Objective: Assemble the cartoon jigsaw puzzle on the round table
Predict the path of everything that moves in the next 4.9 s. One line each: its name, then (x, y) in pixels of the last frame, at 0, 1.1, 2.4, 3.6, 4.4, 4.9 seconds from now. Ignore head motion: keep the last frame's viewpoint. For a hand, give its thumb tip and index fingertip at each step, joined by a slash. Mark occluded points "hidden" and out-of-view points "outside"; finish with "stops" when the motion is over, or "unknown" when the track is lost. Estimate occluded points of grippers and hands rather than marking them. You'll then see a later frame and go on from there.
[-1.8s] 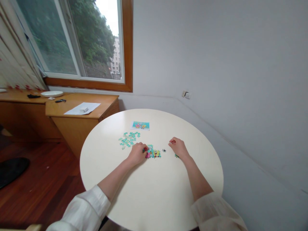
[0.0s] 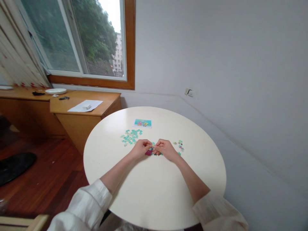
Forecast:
pink and green jigsaw piece: (154, 148) (150, 150) (147, 155) stops
left hand: (153, 145)/(152, 148) (145, 145)/(147, 146) (146, 149)/(146, 149) (149, 158)/(146, 154) (148, 149)/(147, 151) (150, 155)/(147, 151)
right hand: (151, 148)/(156, 148) (150, 149)/(151, 151) (146, 159)/(148, 161) (165, 139)/(164, 141) (179, 135)/(174, 133) (181, 139)/(178, 138)

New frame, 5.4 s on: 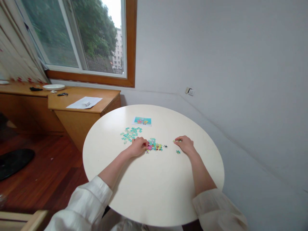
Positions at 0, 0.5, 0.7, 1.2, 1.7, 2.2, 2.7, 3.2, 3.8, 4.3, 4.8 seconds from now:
yellow-green and pink jigsaw piece: (175, 141) (167, 140) (157, 143) (150, 150) (149, 151) (150, 151) (149, 151) (149, 151) (149, 152) hidden hidden
right hand: (175, 142)/(175, 141) (166, 140)/(168, 140) (156, 143)/(158, 142) (150, 150)/(150, 150) (150, 150)/(149, 151) (150, 151)/(149, 151) (150, 151)/(149, 151) (151, 149)/(150, 150) (161, 140)/(161, 142) stops

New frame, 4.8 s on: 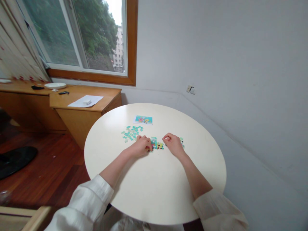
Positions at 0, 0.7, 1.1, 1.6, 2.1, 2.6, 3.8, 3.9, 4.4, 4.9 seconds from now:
white jigsaw piece with black patch: hidden (166, 145) (166, 145) (167, 145) (167, 144) (167, 144) (155, 150) stops
right hand: (163, 138)/(164, 140) (171, 136)/(171, 137) (178, 135)/(177, 136) (167, 146)/(165, 144) (167, 146)/(167, 145) (166, 146)/(167, 145) (156, 151)/(155, 152) (156, 150)/(155, 152) stops

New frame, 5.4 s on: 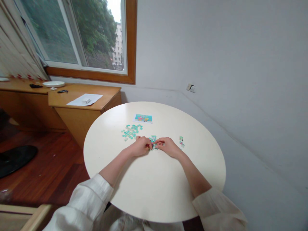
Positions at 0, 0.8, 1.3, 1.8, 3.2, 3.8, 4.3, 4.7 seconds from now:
left hand: (146, 147)/(151, 151) (146, 148)/(151, 151) (145, 148)/(151, 151) (146, 148)/(151, 151) (147, 147)/(151, 151) (156, 151)/(154, 146) (154, 148)/(153, 148) (154, 147)/(155, 147)

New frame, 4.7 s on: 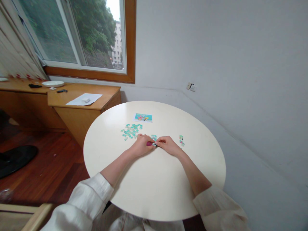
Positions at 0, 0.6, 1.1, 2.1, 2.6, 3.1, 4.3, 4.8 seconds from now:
right hand: (154, 143)/(155, 146) (155, 145)/(156, 148) (156, 146)/(157, 148) (160, 147)/(162, 150) (158, 147)/(160, 150) (157, 147)/(161, 150) (157, 151)/(158, 150) (157, 150)/(158, 148)

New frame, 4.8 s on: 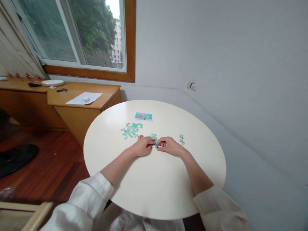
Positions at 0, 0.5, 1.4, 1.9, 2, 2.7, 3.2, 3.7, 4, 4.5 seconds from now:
left hand: (150, 147)/(155, 149) (150, 147)/(156, 149) (149, 147)/(156, 148) (149, 146)/(156, 149) (149, 146)/(156, 149) (149, 145)/(155, 146) (148, 145)/(154, 147) (148, 145)/(154, 146) (149, 147)/(158, 149) (153, 142)/(157, 135)
right hand: (157, 150)/(158, 147) (156, 149)/(158, 148) (157, 147)/(158, 147) (158, 147)/(159, 149) (158, 147)/(159, 148) (158, 146)/(159, 147) (157, 148)/(160, 149) (156, 146)/(159, 148) (159, 138)/(161, 140) (163, 134)/(165, 137)

